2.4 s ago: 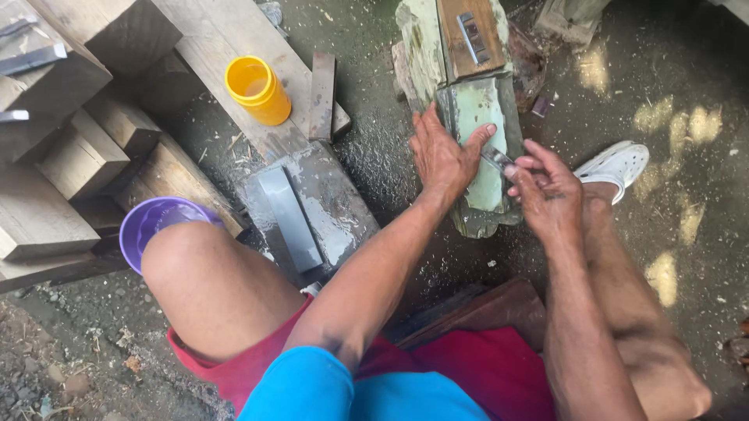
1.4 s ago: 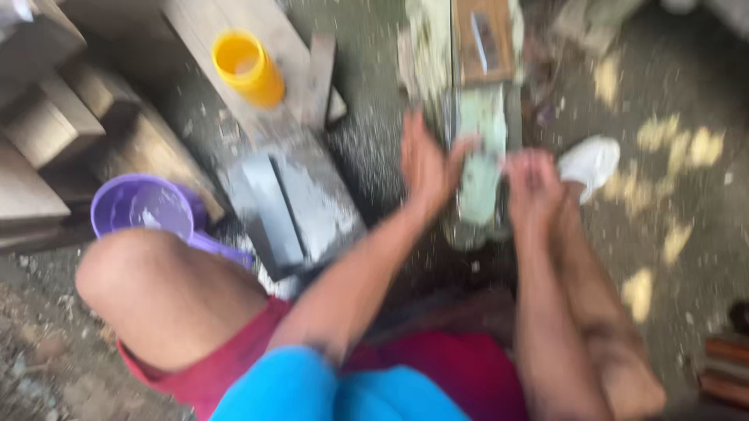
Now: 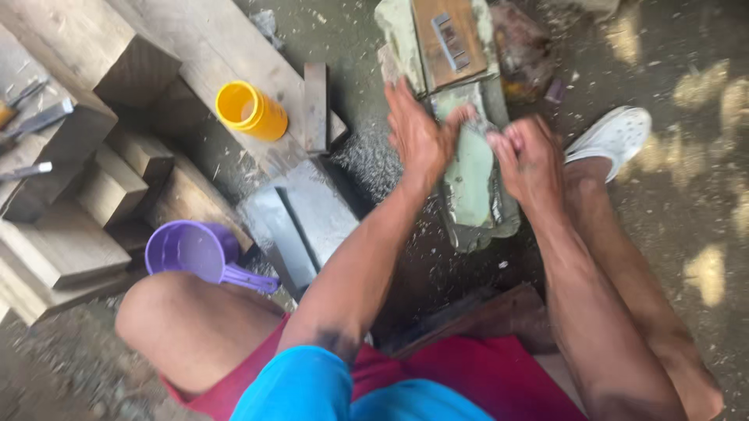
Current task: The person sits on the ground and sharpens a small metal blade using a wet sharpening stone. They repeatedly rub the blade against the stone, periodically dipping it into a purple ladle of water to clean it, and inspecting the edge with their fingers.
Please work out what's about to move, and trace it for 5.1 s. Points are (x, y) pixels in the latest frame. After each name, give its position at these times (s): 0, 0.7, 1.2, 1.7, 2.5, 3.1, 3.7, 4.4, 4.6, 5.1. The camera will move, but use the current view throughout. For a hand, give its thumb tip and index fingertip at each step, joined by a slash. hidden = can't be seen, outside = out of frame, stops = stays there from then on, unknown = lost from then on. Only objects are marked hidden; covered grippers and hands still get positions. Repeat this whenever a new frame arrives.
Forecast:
small flat metal blade: (482, 126) (464, 209) (468, 220) (472, 222) (485, 186) (467, 231) (498, 178) (474, 153) (465, 211) (488, 189)
left hand: (466, 118)/(400, 85) (445, 200)/(391, 179) (450, 203)/(439, 205) (467, 207)/(425, 172) (473, 178)/(424, 160) (453, 210)/(436, 206) (480, 170)/(431, 131) (458, 147)/(440, 149) (448, 208)/(432, 208) (472, 178)/(431, 155)
right hand: (493, 139)/(512, 148) (484, 211)/(512, 195) (483, 224)/(514, 201) (492, 217)/(497, 207) (502, 188)/(510, 184) (490, 219)/(516, 203) (516, 188)/(525, 185) (491, 155)/(527, 134) (480, 212)/(515, 188) (505, 198)/(512, 198)

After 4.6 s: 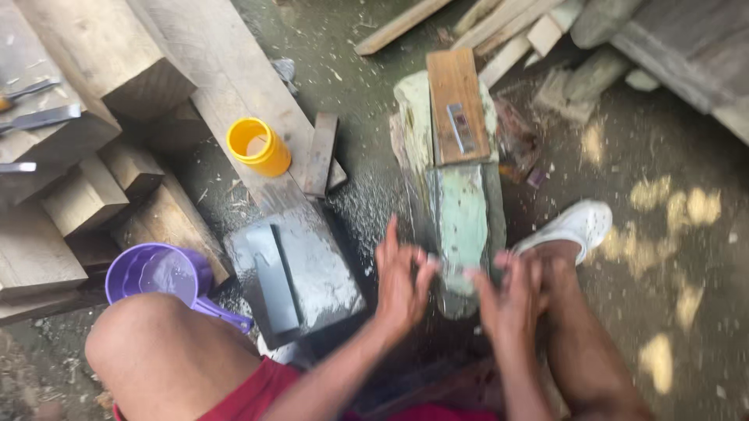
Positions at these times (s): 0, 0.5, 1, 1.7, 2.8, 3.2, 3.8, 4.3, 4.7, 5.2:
small flat metal blade: (452, 269) (476, 251) (475, 199) (457, 240) (463, 261) (464, 279) (455, 272) (454, 247) (456, 266) (450, 276)
left hand: (436, 264)/(420, 263) (462, 238)/(426, 212) (455, 193)/(421, 169) (438, 241)/(427, 243) (437, 262)/(453, 241) (450, 279)/(457, 273) (434, 254)/(439, 271) (414, 233)/(404, 246) (437, 253)/(439, 270) (428, 260)/(431, 277)
right hand: (466, 271)/(500, 252) (491, 261)/(497, 262) (496, 213)/(504, 216) (471, 246)/(497, 232) (492, 257)/(484, 267) (483, 276)/(480, 296) (473, 290)/(474, 283) (472, 266)/(484, 245) (469, 280)/(473, 277) (468, 293)/(469, 286)

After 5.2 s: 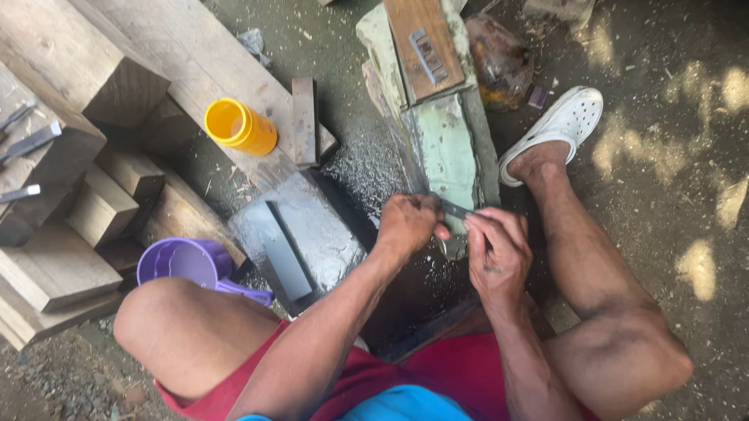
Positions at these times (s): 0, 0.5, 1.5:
small flat metal blade: (454, 209) (452, 223) (423, 170)
left hand: (431, 199)/(439, 215) (429, 206)/(433, 217) (407, 160)/(408, 178)
right hand: (471, 223)/(470, 215) (470, 215)/(467, 213) (448, 175)/(446, 172)

